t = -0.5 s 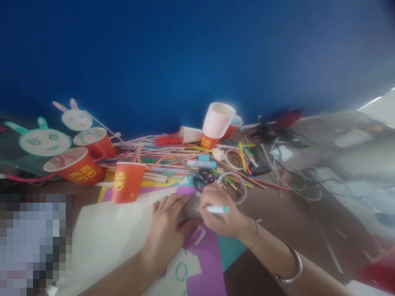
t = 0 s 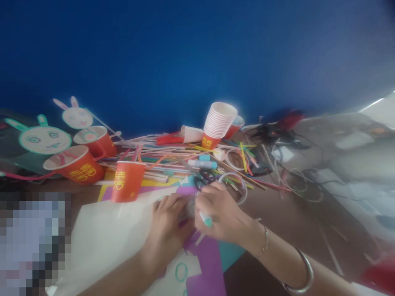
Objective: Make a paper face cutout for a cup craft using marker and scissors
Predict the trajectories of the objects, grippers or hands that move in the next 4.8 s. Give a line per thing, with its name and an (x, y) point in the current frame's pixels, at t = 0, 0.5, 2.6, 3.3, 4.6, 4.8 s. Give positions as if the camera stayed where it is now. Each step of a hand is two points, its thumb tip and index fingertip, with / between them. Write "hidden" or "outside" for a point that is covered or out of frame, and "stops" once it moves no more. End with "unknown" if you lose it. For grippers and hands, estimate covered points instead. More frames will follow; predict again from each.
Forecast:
white marker with teal ends: (205, 219) (210, 197) (230, 176) (214, 168) (193, 191) (185, 193)
small round tape roll: (191, 208) (191, 211) (227, 196) (207, 184) (214, 196) (214, 196)
right hand: (199, 210)/(200, 215) (200, 198)/(204, 207) (221, 189)/(218, 171) (201, 181)/(199, 164) (213, 183)/(195, 186) (200, 189)/(194, 193)

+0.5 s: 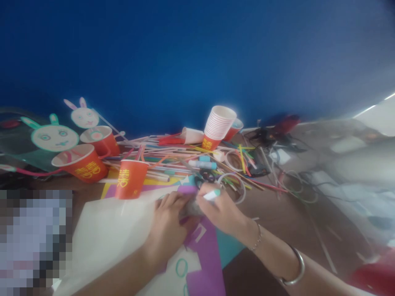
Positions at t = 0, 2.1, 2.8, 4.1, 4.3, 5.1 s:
white marker with teal ends: (210, 196) (229, 176) (214, 168) (195, 189) (187, 191) (181, 194)
small round tape roll: (193, 207) (227, 193) (208, 181) (216, 187) stops
right hand: (201, 196)/(204, 205) (220, 189)/(218, 171) (202, 180)/(200, 164) (213, 181)/(196, 184) (201, 187)/(195, 191) (209, 176)/(194, 176)

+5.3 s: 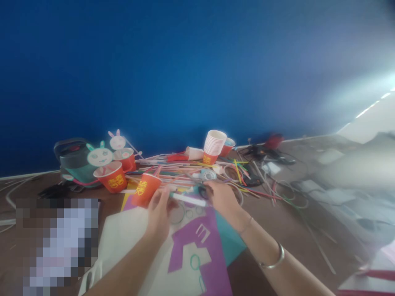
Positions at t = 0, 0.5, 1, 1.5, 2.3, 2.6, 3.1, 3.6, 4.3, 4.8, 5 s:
white marker with teal ends: (188, 199) (159, 245) (168, 264) (161, 254) hidden hidden hidden hidden hidden hidden hidden
black-handled scissors: (202, 192) (203, 185) (233, 206) (237, 207) (223, 223) (213, 225) (198, 228) (198, 225) (198, 192) (197, 191) (200, 188)
red paper cup with straw limbs: (146, 189) (146, 189) (146, 189) (146, 189) (146, 189) (146, 189) (146, 189) (146, 189) (146, 189) (145, 183) (139, 183)
large white paper sheet: (134, 244) (134, 244) (134, 244) (134, 244) (129, 249) (128, 251) (128, 251) (128, 249) stops
left hand: (166, 187)/(168, 194) (197, 226)/(201, 223) (212, 258)/(210, 239) (188, 234)/(194, 224) (183, 199)/(184, 200) (181, 197)/(182, 198) (180, 196)/(182, 196) (180, 198)/(181, 196) (172, 202)/(184, 193) (165, 202)/(175, 187) (174, 199)/(180, 188)
right hand: (207, 187)/(202, 185) (207, 190)/(200, 183) (235, 211)/(226, 209) (238, 215)/(232, 214) (219, 232)/(219, 227) unknown

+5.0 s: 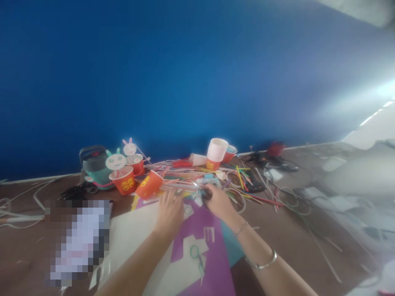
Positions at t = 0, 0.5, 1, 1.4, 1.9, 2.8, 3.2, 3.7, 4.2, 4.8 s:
black-handled scissors: (203, 192) (201, 191) (191, 209) stops
left hand: (179, 202)/(185, 192) (189, 196)/(186, 203) (182, 192)/(177, 200) stops
right hand: (205, 198)/(201, 190) (192, 195)/(196, 189) (183, 213)/(184, 208) (182, 214)/(185, 210) (182, 212)/(186, 211) (182, 215)/(184, 211) (181, 213)/(185, 211) (182, 212)/(186, 211) stops

